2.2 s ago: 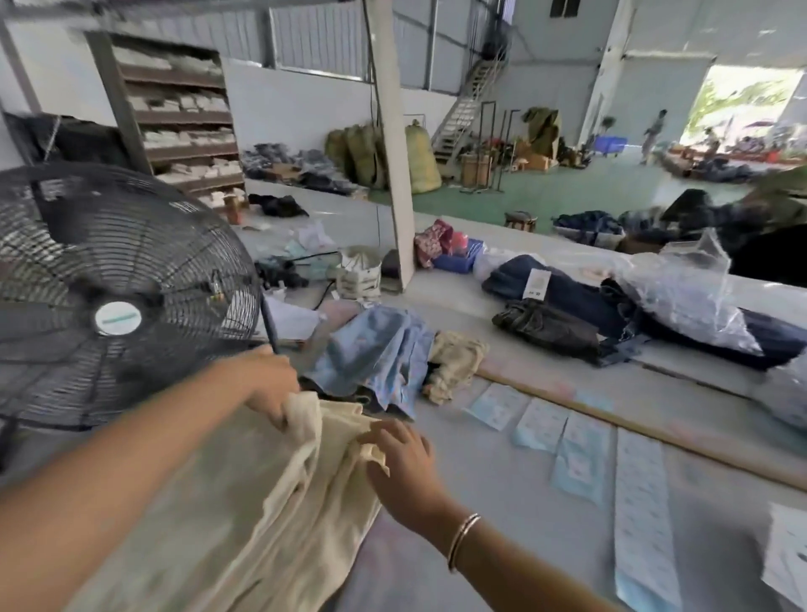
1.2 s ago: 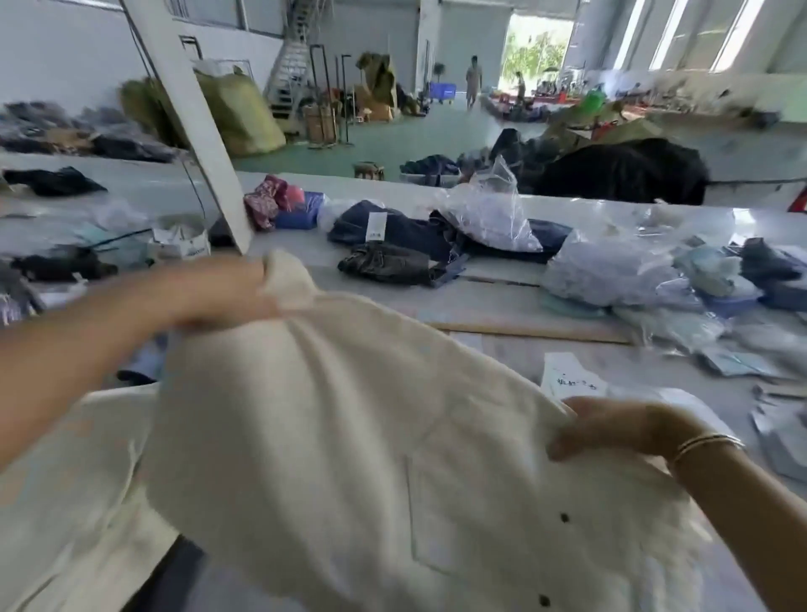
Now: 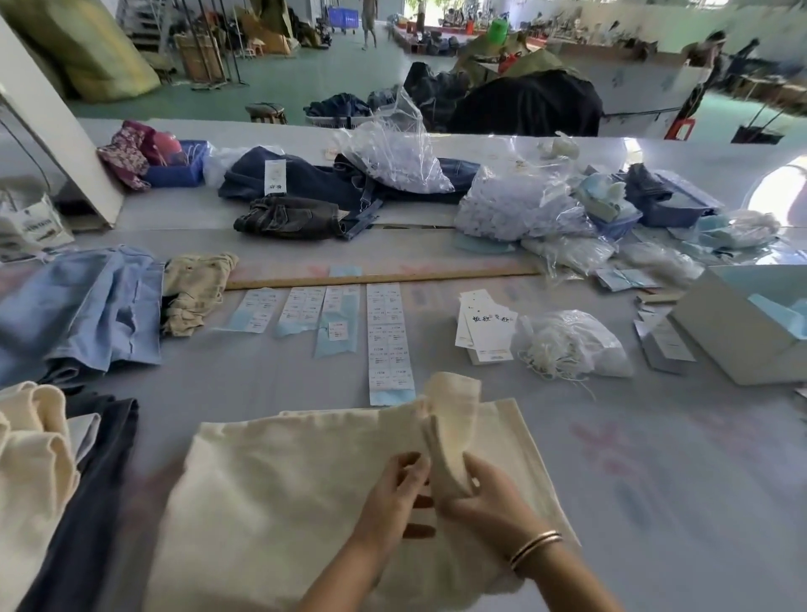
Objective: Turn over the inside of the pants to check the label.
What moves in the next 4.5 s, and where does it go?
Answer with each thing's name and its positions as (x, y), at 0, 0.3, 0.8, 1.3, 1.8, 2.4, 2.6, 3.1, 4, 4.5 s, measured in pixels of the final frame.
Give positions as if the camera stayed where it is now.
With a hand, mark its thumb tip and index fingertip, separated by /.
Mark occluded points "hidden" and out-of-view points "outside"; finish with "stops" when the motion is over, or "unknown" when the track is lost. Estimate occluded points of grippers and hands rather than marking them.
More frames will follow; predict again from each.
beige pants: (353, 505) (349, 509) (346, 511) (341, 515) (335, 518) (333, 520) (332, 518) (326, 521) (323, 525) (330, 526)
left hand: (429, 465)/(430, 468) (407, 467)/(413, 468) (376, 461)/(386, 447) (407, 467)/(426, 458) (405, 413)/(395, 416) (382, 430)/(395, 432) (380, 457)/(393, 457) (359, 465)/(383, 429) (368, 481)/(387, 473) (391, 467)/(413, 454)
right hand: (443, 497)/(450, 487) (395, 491)/(407, 497) (444, 446)/(440, 443) (409, 453)/(425, 445) (417, 451)/(431, 471) (410, 427)/(431, 452) (447, 409)/(450, 432) (402, 395)/(431, 426) (382, 409)/(419, 427) (406, 403)/(430, 429)

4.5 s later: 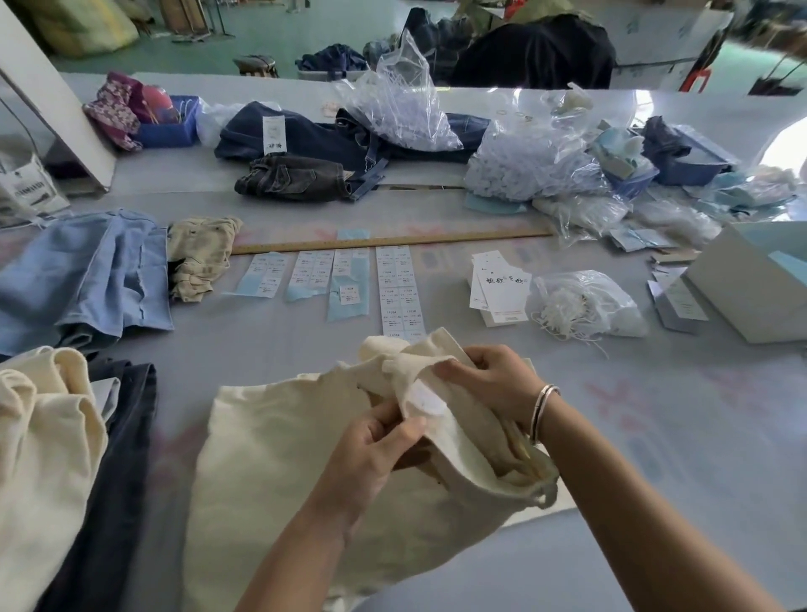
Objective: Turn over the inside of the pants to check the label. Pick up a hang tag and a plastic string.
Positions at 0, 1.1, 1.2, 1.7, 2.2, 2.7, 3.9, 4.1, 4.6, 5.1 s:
beige pants: (359, 480) (376, 446) stops
white hang tag: hidden (496, 291) (495, 291) (428, 313) (391, 394) (405, 384) (402, 385) (403, 384) (398, 359) (405, 374)
small white label sticker: hidden (418, 339) (418, 339) (418, 339) (418, 339) (415, 343) (418, 341) (417, 336) (415, 319) (410, 373)
left hand: (425, 422)/(445, 409) (449, 442)/(436, 390) (449, 442)/(436, 390) (403, 343)/(425, 355) (397, 370)/(399, 364) (400, 375)/(404, 355) (400, 378)/(407, 356) (400, 376)/(404, 354) (379, 342)/(398, 338) (388, 350)/(410, 350)
right hand: (432, 361)/(457, 386) (494, 316)/(492, 308) (496, 316)/(493, 307) (446, 336)/(447, 332) (422, 342)/(413, 332) (413, 345)/(415, 351) (416, 336)/(412, 344) (437, 306)/(435, 313) (433, 334)/(422, 325) (417, 386)/(409, 374)

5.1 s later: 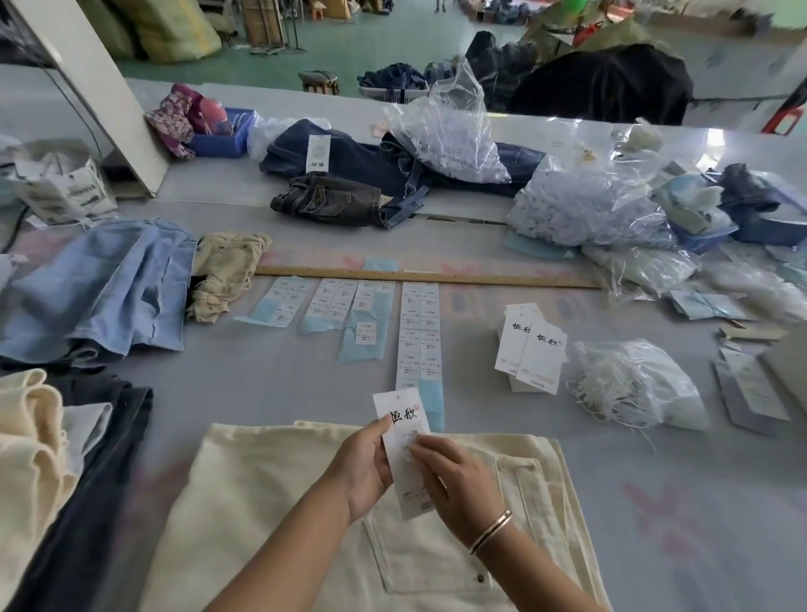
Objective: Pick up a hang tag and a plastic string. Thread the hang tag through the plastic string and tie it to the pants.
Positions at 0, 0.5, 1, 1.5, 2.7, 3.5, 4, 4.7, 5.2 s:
white hang tag: (407, 452) (425, 461) (462, 481) (460, 486) (474, 507) (469, 527) (473, 533) (467, 542) (493, 523)
small white label sticker: (412, 452) (432, 469) (466, 484) (461, 485) hidden (467, 530) (471, 538) (463, 546) (467, 545)
thin white plastic string: hidden hidden hidden (587, 392) (490, 453) (501, 448) (505, 454) (500, 472) (497, 503)
left hand: (392, 418)/(416, 422) (438, 436)/(434, 438) (472, 458)/(471, 460) (463, 464)/(464, 463) (496, 467)/(501, 480) (491, 491)/(499, 448) (498, 494)/(504, 452) (494, 474)/(500, 471) (493, 500)/(491, 502)
right hand: (418, 469)/(411, 453) (453, 547)/(440, 536) (588, 401)/(577, 398) (591, 395)/(582, 396) (493, 457)/(488, 458) (503, 449)/(502, 462) (503, 456)/(498, 468) (490, 474)/(490, 487) (493, 505)/(498, 524)

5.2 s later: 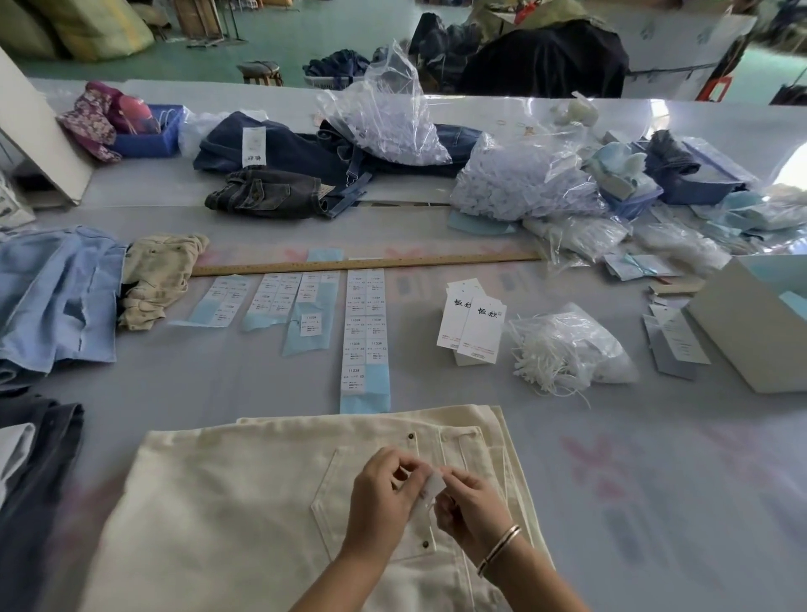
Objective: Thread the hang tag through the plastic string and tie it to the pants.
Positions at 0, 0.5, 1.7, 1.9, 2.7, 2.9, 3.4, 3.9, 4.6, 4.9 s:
white hang tag: (427, 490) (412, 513) (416, 509) (416, 510) (458, 499) (467, 497) (485, 494) (484, 495) stops
small white label sticker: (401, 513) (409, 513) (414, 510) (415, 511) (462, 503) (471, 497) (489, 492) (488, 493) (484, 496) (482, 498)
thin white plastic string: (431, 471) (452, 448) (453, 435) (458, 438) (460, 422) (460, 419) (467, 420) (464, 417) stops
left hand: (428, 468)/(425, 470) (451, 433)/(441, 444) (460, 432)/(458, 428) (459, 438)/(462, 433) (452, 410)/(454, 414) (452, 410)/(454, 413) (466, 421)/(467, 421) (462, 417)/(466, 414) stops
right hand: (429, 473)/(431, 490) (453, 458)/(450, 449) (451, 441)/(455, 460) (449, 436)/(458, 450) (491, 432)/(477, 403) (474, 421)/(470, 403) (472, 407)/(470, 396) (466, 416)/(460, 404) (460, 417)/(461, 402) (458, 415)/(452, 408)

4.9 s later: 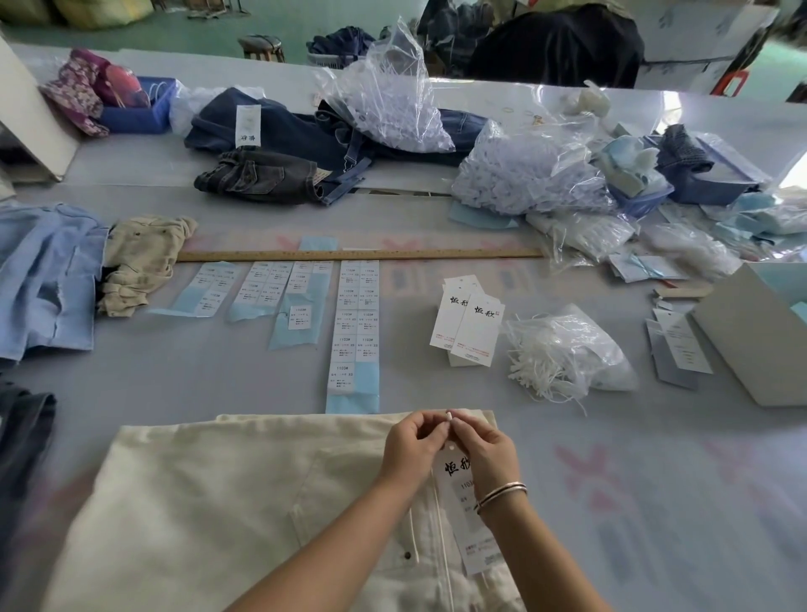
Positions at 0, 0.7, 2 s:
right hand: (448, 422)/(442, 416) (452, 416)/(450, 418) (463, 433)/(457, 434)

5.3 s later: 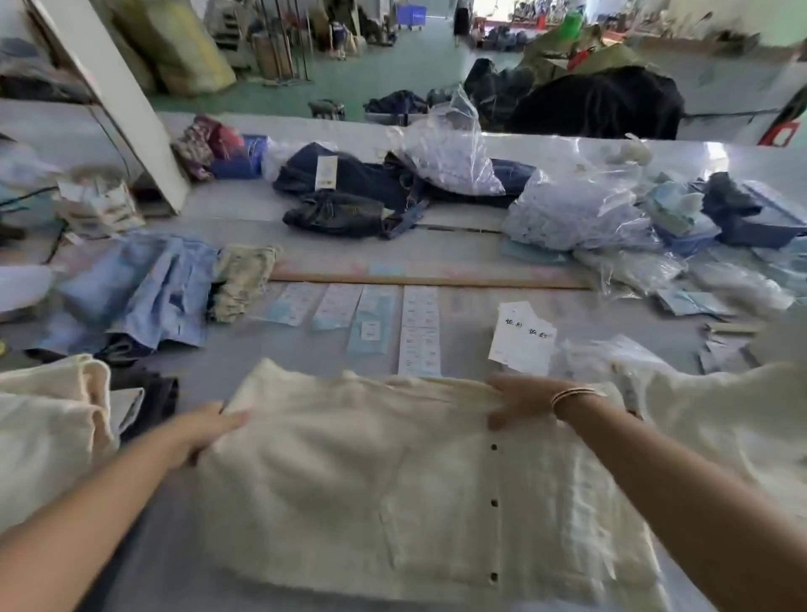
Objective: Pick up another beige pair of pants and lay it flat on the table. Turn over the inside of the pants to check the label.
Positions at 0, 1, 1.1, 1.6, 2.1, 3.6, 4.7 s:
beige pants: (422, 480) (376, 482) (374, 483) (373, 484) (371, 481) (363, 479) (351, 481)
left hand: (252, 420)/(241, 419) (465, 443)/(455, 439) (457, 439)/(447, 432) (396, 417)/(401, 397) (431, 429)/(419, 417) (379, 428)/(423, 432) (432, 460)/(425, 388)
right hand: (494, 425)/(488, 397) (443, 470)/(445, 461) (446, 449)/(439, 461) (476, 427)/(449, 423) (446, 423)/(437, 445) (467, 416)/(448, 434) (502, 454)/(491, 460)

